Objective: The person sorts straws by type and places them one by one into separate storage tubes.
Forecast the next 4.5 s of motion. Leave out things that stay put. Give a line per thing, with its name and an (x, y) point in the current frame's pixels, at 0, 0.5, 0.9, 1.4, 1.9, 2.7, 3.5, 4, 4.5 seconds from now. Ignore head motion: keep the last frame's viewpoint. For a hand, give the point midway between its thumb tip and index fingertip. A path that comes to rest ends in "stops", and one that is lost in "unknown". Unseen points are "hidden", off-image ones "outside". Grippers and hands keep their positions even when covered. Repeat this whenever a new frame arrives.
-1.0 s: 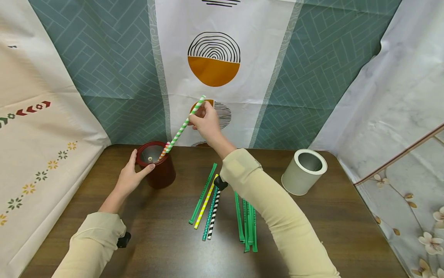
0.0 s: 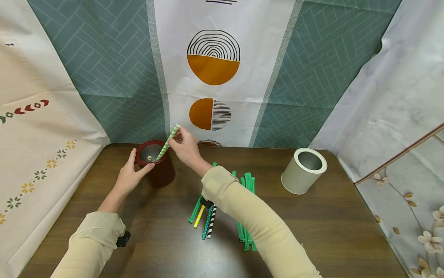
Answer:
right hand: (168, 138) (161, 148) (161, 155) (175, 156) (189, 160) (207, 174) (216, 185) (216, 191) (217, 194)

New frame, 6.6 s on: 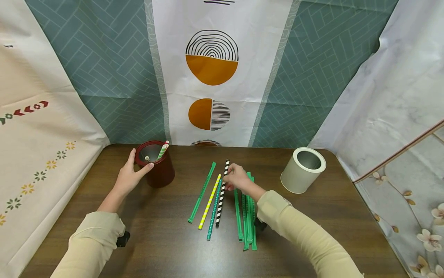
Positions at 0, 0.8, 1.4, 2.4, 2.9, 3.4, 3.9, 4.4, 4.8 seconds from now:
black and white striped straw: (223, 192) (216, 161) (203, 136) (173, 139) (163, 149) (159, 155) stops
right hand: (223, 177) (220, 149) (209, 126) (178, 132) (167, 138) (161, 147) (164, 150) (177, 150) (188, 154)

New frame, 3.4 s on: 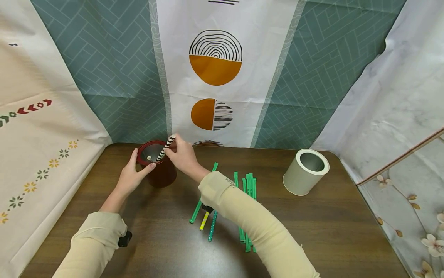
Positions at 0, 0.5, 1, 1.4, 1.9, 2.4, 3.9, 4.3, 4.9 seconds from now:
teal polka-dot straw: (214, 219) (214, 219) (214, 219) (214, 219) (214, 219) (214, 219) (217, 211) (225, 212) (226, 212)
right hand: (163, 147) (166, 150) (180, 150) (191, 154) (203, 164) (212, 173) (218, 192) (219, 193) (222, 193)

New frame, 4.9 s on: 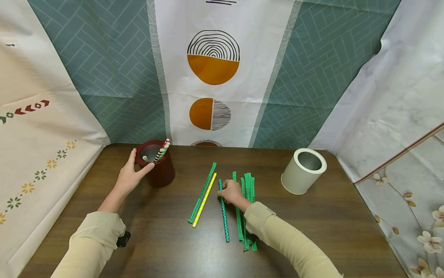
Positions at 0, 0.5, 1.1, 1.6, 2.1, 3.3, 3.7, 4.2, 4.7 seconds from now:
teal polka-dot straw: (224, 210) (223, 204) (221, 189) (215, 164) (205, 140) (174, 137) (167, 146) (162, 153) (164, 152)
right hand: (220, 192) (220, 185) (221, 170) (217, 146) (211, 124) (178, 127) (172, 135) (164, 145) (173, 148)

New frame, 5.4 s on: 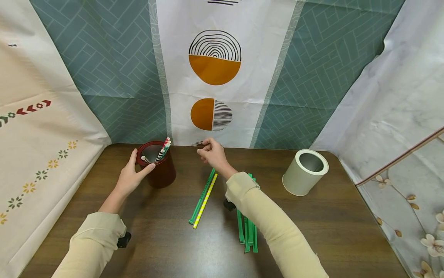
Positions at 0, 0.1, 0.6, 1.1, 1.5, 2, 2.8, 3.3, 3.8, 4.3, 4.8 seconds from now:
yellow striped straw: (205, 201) (205, 201) (205, 201) (205, 201) (205, 201) (203, 201) (214, 206) (216, 205) (213, 193) (207, 165) (200, 138)
right hand: (197, 148) (200, 150) (206, 164) (209, 177) (209, 184) (207, 188) (211, 193) (212, 192) (211, 178) (209, 152) (205, 126)

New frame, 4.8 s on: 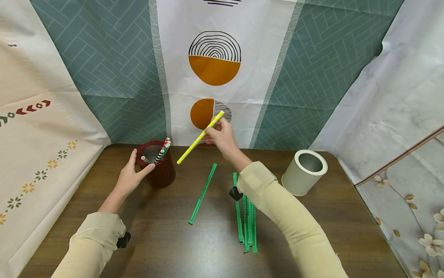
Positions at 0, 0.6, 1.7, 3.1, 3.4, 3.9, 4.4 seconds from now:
yellow striped straw: (201, 137) (184, 132) (162, 152) stops
right hand: (205, 126) (188, 125) (162, 145) (196, 156) (207, 160) (228, 164) (247, 164)

